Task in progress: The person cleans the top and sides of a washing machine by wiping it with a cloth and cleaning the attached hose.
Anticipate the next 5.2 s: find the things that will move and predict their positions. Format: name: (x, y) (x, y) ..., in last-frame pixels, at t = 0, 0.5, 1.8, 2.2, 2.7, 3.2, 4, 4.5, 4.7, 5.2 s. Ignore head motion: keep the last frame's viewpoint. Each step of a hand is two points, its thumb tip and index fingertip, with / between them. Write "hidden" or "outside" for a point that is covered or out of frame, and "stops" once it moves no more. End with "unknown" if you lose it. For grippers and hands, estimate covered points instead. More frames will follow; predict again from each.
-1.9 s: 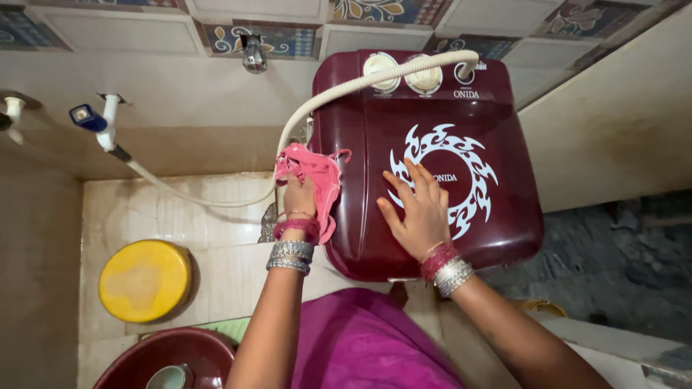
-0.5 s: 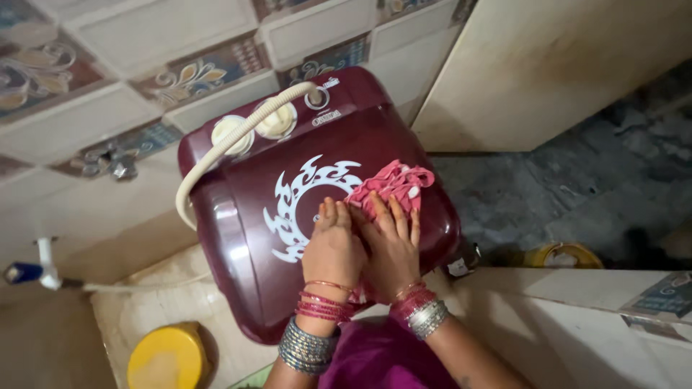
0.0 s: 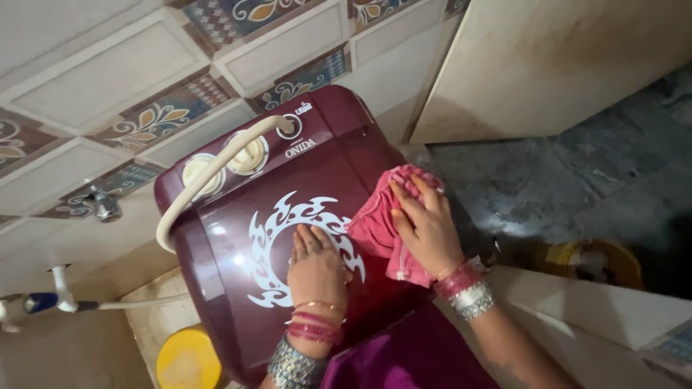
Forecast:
pink cloth: (383, 218) (358, 141) (449, 244) (432, 187) (444, 235) (404, 168) (364, 158) (386, 221) (360, 199) (313, 228)
left hand: (342, 270)/(310, 226) (339, 272)/(314, 226) (345, 292)/(322, 267) (341, 265)/(326, 257) (361, 281)/(332, 238) (357, 268)/(326, 229) (345, 271)/(321, 227) (332, 261)/(319, 227) (345, 284)/(308, 236) (301, 338)/(270, 304)
right hand: (396, 212)/(396, 182) (369, 125)/(365, 99) (461, 234)/(455, 213) (443, 172)/(434, 150) (458, 226)/(450, 209) (409, 150)/(403, 132) (368, 156)/(353, 129) (372, 272)/(366, 262) (347, 248)/(323, 228) (303, 269)/(278, 249)

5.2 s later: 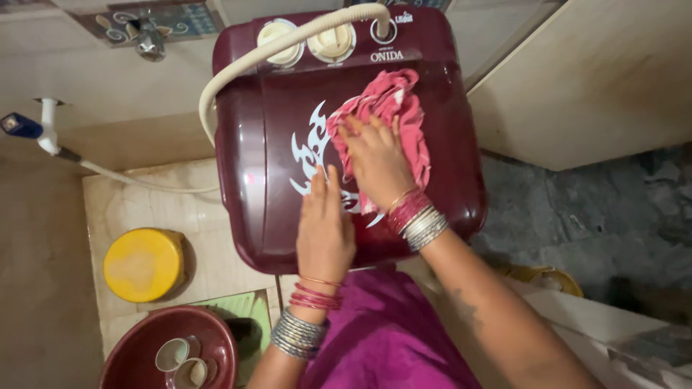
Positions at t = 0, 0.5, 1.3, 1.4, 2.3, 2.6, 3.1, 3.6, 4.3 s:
pink cloth: (384, 117) (321, 169) (314, 88) (311, 81) (266, 159) (305, 206) (407, 140) (416, 37) (433, 66)
left hand: (344, 213)/(328, 168) (303, 219)/(307, 195) (327, 115)/(300, 80) (324, 108)/(297, 73) (272, 199)/(248, 174) (328, 248)/(298, 213) (437, 186)/(418, 142) (461, 79)/(445, 41) (475, 119)/(457, 77)
right hand: (358, 155)/(341, 127) (319, 230)/(311, 211) (320, 137)/(316, 94) (320, 133)/(313, 87) (273, 210)/(262, 174) (313, 261)/(308, 225) (413, 194)/(425, 157) (429, 98)/(448, 57) (454, 128)/(460, 91)

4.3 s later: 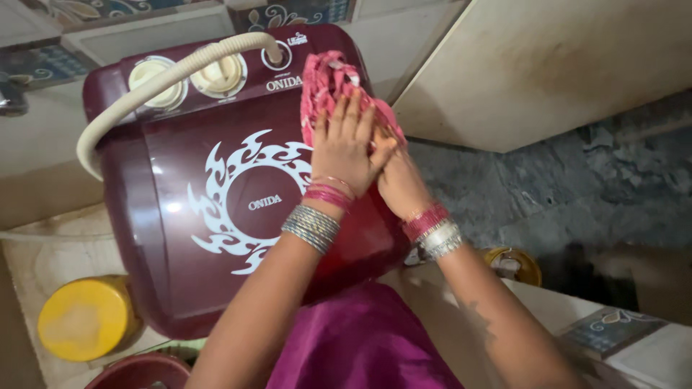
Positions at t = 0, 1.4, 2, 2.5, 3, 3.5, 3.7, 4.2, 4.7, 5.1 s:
pink cloth: (337, 92) (225, 301) (297, 323) (354, 309) (242, 333) outside (218, 360) outside (219, 271) (273, 189)
left hand: (393, 144)/(366, 100) (250, 363)/(230, 331) (306, 338)/(288, 325) (369, 323)/(357, 305) (245, 343)/(232, 331) (189, 372)/(195, 342) (189, 365)/(201, 332) outside (224, 339)/(142, 252) (272, 215)/(205, 181)
right hand: (374, 154)/(371, 115) (248, 346)/(256, 319) (300, 362)/(293, 339) (357, 334)/(354, 317) (241, 376)/(233, 359) outside/(218, 376) (258, 362)/(252, 325) outside/(187, 374) (235, 282)/(217, 267) (327, 174)/(313, 166)

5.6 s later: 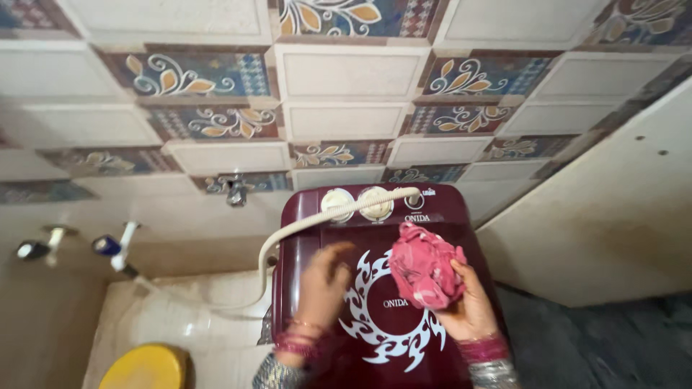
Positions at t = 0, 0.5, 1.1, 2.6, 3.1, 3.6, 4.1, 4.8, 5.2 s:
pink cloth: (426, 268) (313, 248) (391, 212) (146, 274) (306, 209) (267, 241) (392, 212) (255, 264) (229, 250)
cream corrugated hose: (263, 257) (298, 246) (275, 274) (182, 288) (185, 291) (252, 263) (252, 279) (250, 274) (201, 285)
left hand: (343, 269)/(347, 247) (297, 247)/(293, 235) (267, 276)/(265, 261) (157, 300)/(147, 294) (149, 307)/(142, 306) (236, 278)/(220, 271) (244, 288)/(224, 287) (237, 290)/(224, 285) (186, 296)/(180, 295)
right hand: (455, 263)/(450, 247) (324, 243)/(317, 234) (416, 201)/(417, 198) (150, 258)/(153, 250) (316, 194)/(312, 187) (280, 228)/(274, 224) (408, 195)/(407, 191) (263, 245)/(262, 240) (232, 232)/(229, 230)

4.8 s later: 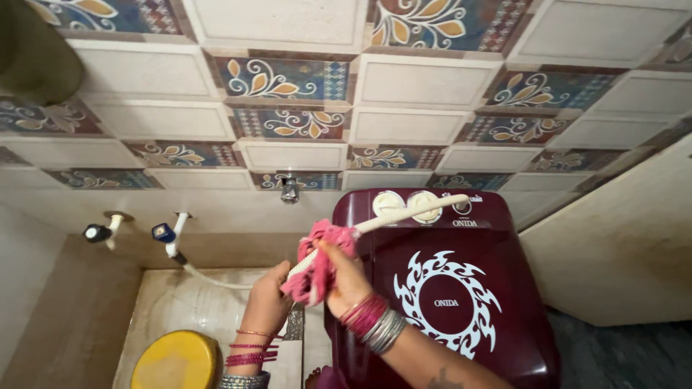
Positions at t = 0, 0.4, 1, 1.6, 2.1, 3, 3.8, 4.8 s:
pink cloth: (319, 260) (297, 246) (321, 227) (342, 246) (447, 214) (330, 246) (412, 238) (504, 242)
cream corrugated hose: (297, 270) (250, 281) (246, 277) (321, 257) (317, 273) (281, 273) (261, 271) (308, 261)
left hand: (299, 285)/(286, 280) (252, 290)/(245, 289) (238, 284)/(223, 285) (317, 269)/(308, 260) (319, 285)/(308, 279) (279, 282)/(273, 274) (253, 281)/(243, 279) (373, 316)/(364, 267)
right hand: (327, 242)/(324, 238) (301, 230)/(296, 228) (331, 208)/(327, 205) (355, 227)/(349, 225) (463, 195)/(459, 193) (339, 229)/(331, 227) (428, 217)/(425, 215) (486, 256)/(502, 233)

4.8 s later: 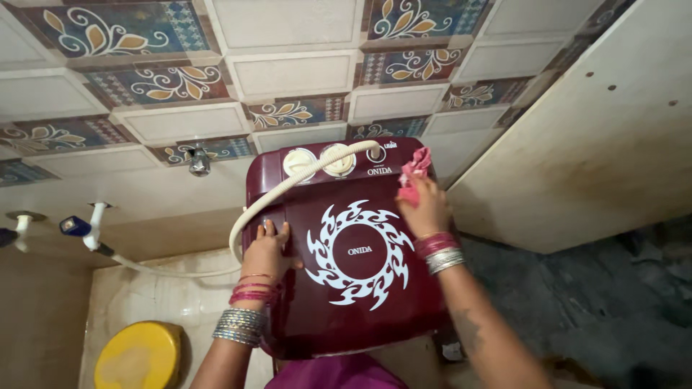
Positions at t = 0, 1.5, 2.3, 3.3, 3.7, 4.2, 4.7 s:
pink cloth: (414, 175) (295, 229) (352, 201) (402, 133) (413, 183) (434, 238) (393, 166)
left hand: (298, 266)/(285, 220) (301, 265)/(292, 229) (301, 261)/(284, 220) (328, 264)/(286, 216) (325, 261)/(284, 210) (331, 260)/(289, 211) (328, 271)/(283, 222)
right hand: (399, 191)/(413, 167) (299, 263)/(296, 238) (352, 235)/(357, 209) (400, 156)/(404, 133) (418, 204)/(418, 193) (447, 262)/(442, 247) (398, 185)/(395, 173)

